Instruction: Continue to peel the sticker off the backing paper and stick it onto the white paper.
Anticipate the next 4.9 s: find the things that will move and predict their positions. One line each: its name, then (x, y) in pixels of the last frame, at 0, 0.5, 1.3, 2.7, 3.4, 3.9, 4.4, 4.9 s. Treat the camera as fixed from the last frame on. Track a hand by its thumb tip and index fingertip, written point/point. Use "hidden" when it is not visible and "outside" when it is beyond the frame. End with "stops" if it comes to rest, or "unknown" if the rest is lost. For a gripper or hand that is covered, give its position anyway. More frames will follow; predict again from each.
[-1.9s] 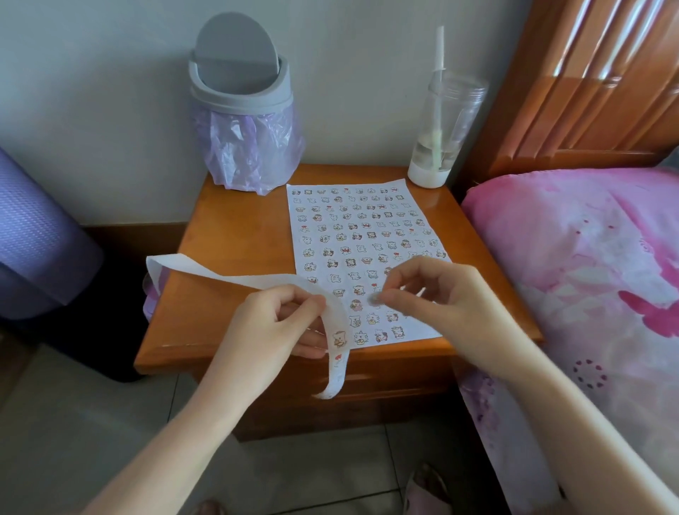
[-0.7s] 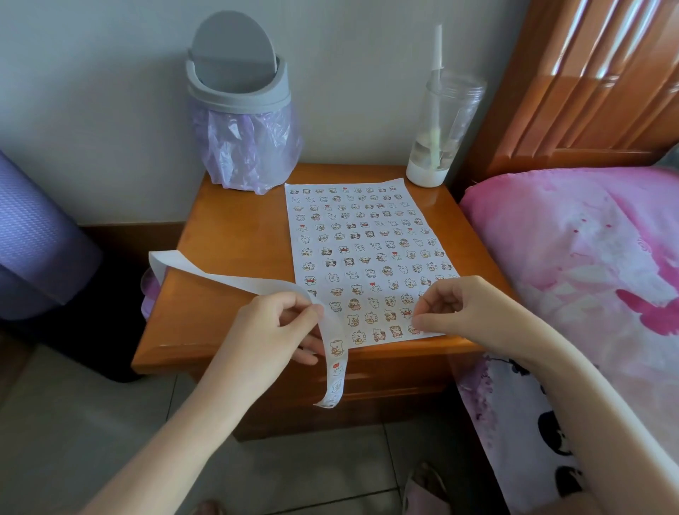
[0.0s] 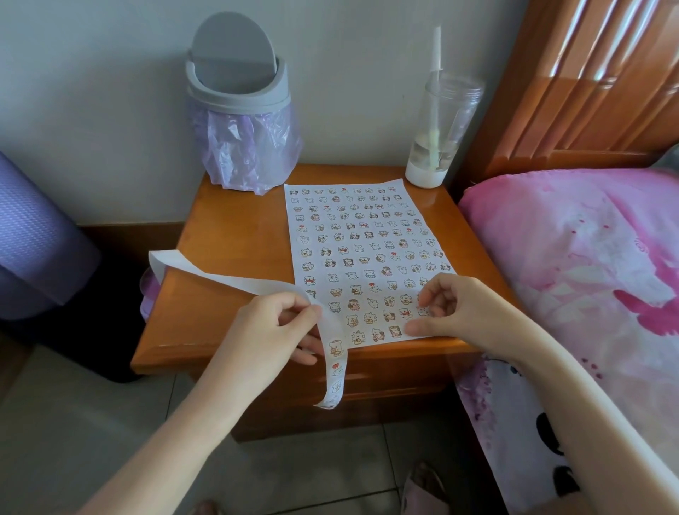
long white backing paper strip: (258, 287) (258, 286) (258, 276) (265, 274) (266, 275) (262, 274) stops
small cartoon sticker: (336, 347) (336, 347) (336, 347) (342, 314) (344, 315) (423, 297) (435, 324) (432, 327)
left hand: (323, 308)/(328, 310) (323, 308)/(329, 308) (323, 277)/(339, 294) (337, 293)/(346, 300) (337, 294)/(349, 306) (328, 294)/(336, 298) (328, 302)/(336, 304) (328, 302)/(335, 302)
right hand: (399, 328)/(413, 307) (402, 318)/(416, 309) (352, 313)/(347, 303) (354, 309)/(342, 297) (345, 311)/(344, 305) (421, 290)/(419, 290) (428, 317)/(425, 317) (420, 321)/(421, 317)

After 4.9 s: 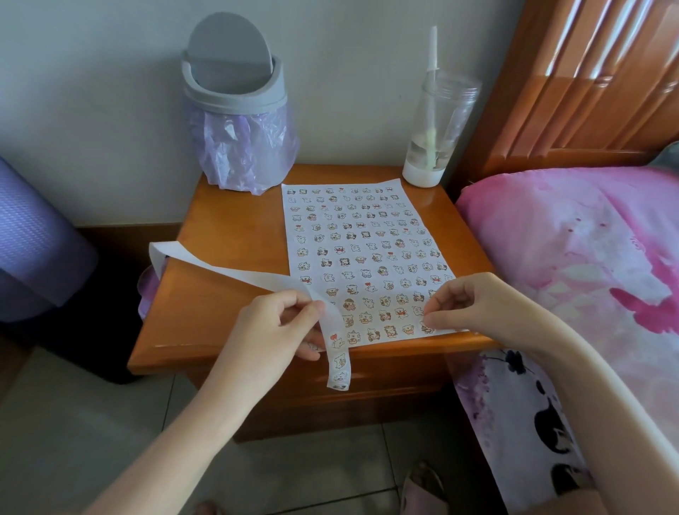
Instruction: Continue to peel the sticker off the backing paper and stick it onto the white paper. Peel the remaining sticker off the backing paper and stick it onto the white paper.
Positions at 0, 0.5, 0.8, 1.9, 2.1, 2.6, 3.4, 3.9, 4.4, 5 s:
long white backing paper strip: (258, 279) (257, 279) (258, 279) (272, 273) (273, 276) (275, 279) (276, 282) (272, 277) stops
small cartoon sticker with red heart: (336, 340) (336, 340) (336, 340) (336, 340) (336, 340) (393, 324) (394, 324) (465, 305) (455, 324) (450, 324)
left hand: (325, 302)/(332, 301) (324, 302)/(334, 304) (324, 301)/(332, 301) (352, 286)/(361, 293) (355, 286)/(365, 294) (371, 299)/(383, 306) (368, 299)/(379, 313) (357, 301)/(366, 307) (355, 306)/(359, 312) (355, 306)/(360, 310)
right hand: (417, 320)/(418, 316) (415, 324)/(424, 307) (417, 324)/(426, 308) (384, 310)/(382, 294) (382, 313)/(377, 300) (385, 308)/(379, 299) (379, 313)/(379, 307) (449, 294)/(449, 297) (436, 313)/(434, 311) (430, 314)/(433, 312)

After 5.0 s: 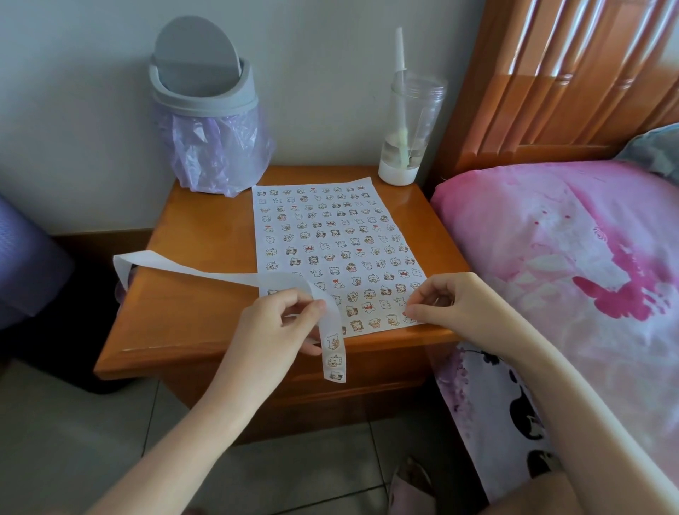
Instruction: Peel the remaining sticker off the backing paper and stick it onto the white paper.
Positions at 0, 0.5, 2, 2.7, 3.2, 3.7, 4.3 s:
small cartoon sticker: (332, 343) (332, 343) (332, 343) (349, 314) (347, 315) (348, 318) (423, 290)
left hand: (325, 303)/(330, 306) (323, 304)/(327, 309) (325, 282)/(332, 292) (340, 299)/(352, 299) (341, 298)/(353, 301) (342, 299)/(353, 308) (336, 301)/(343, 307)
right hand: (400, 308)/(403, 306) (400, 310)/(406, 302) (351, 319)/(347, 303) (355, 311)/(348, 298) (353, 309)/(344, 299) (350, 312)/(349, 309) (422, 285)/(421, 287)

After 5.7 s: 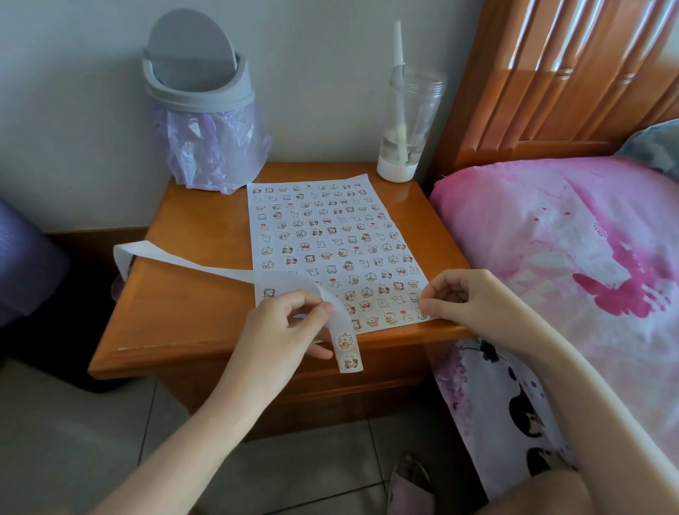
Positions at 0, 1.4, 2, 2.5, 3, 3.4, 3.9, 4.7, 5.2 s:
small cartoon sticker: (345, 341) (345, 341) (345, 341) (348, 313) (350, 313) (350, 315) (350, 312) (348, 314) (346, 317)
left hand: (331, 303)/(338, 307) (329, 291)/(339, 296) (331, 281)/(342, 290) (342, 294)/(353, 299) (343, 291)/(356, 298) (342, 291)/(358, 300) (341, 290)/(355, 296) (340, 293)/(351, 294) (337, 292)/(352, 303)
right hand: (416, 304)/(415, 300) (429, 260)/(421, 263) (359, 314)/(353, 301) (356, 309)/(347, 295) (359, 307)/(352, 299) (354, 309)/(348, 297) (356, 304)/(350, 292) (356, 308)/(349, 300) (352, 307)/(349, 301)

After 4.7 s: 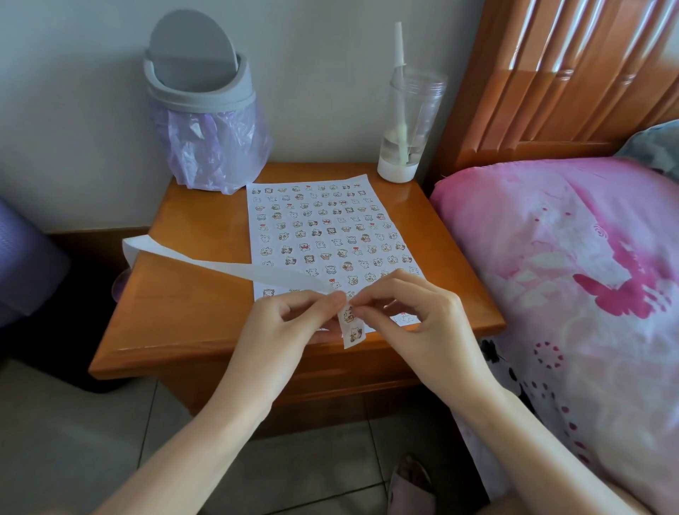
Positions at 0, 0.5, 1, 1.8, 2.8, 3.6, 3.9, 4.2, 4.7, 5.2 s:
small cartoon sticker: (350, 314) (348, 317) (392, 287) (436, 308) (435, 311) (436, 310) hidden hidden hidden hidden
small cartoon sticker: (355, 334) (355, 334) (355, 334) (355, 334) (355, 334) (355, 334) (355, 334) (355, 334) (354, 321) (351, 316)
left hand: (341, 293)/(352, 295) (338, 292)/(353, 303) (334, 289)/(346, 300) (335, 296)/(346, 300) (334, 293)/(339, 293) (336, 296)/(343, 301) (333, 289)/(345, 296) (331, 280)/(345, 287) (343, 284)/(358, 300) (343, 287)/(355, 304)
right hand: (357, 308)/(350, 300) (353, 307)/(350, 301) (396, 282)/(391, 281) (432, 298)/(428, 298) (428, 302)/(428, 301) (429, 303)/(438, 297) (400, 277)/(396, 276) (349, 318)/(349, 304) (356, 309)/(350, 301) (351, 311)/(349, 299)

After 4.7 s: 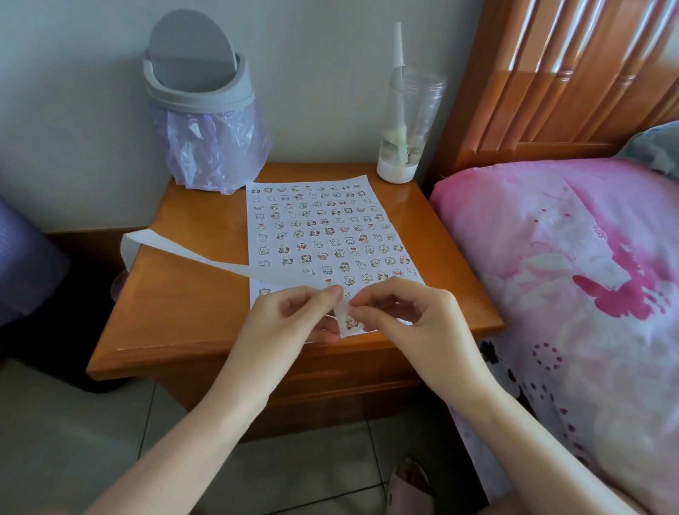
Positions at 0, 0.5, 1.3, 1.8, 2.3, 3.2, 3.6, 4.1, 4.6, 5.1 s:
small cartoon sticker: (351, 322) (348, 317) (347, 315) (349, 315) (433, 266) (424, 282) stops
left hand: (341, 284)/(355, 300) (341, 288)/(352, 305) (341, 284)/(353, 298) (340, 284)/(353, 299) (339, 284)/(348, 294) (348, 294)/(350, 309) stops
right hand: (353, 310)/(348, 302) (349, 312)/(347, 300) (350, 309)/(346, 299) (349, 308)/(347, 304) (431, 261)/(432, 261) (418, 272)/(417, 272) (417, 275)/(417, 273) (416, 275)/(418, 273) (415, 278)/(419, 275) (422, 265)/(426, 262)

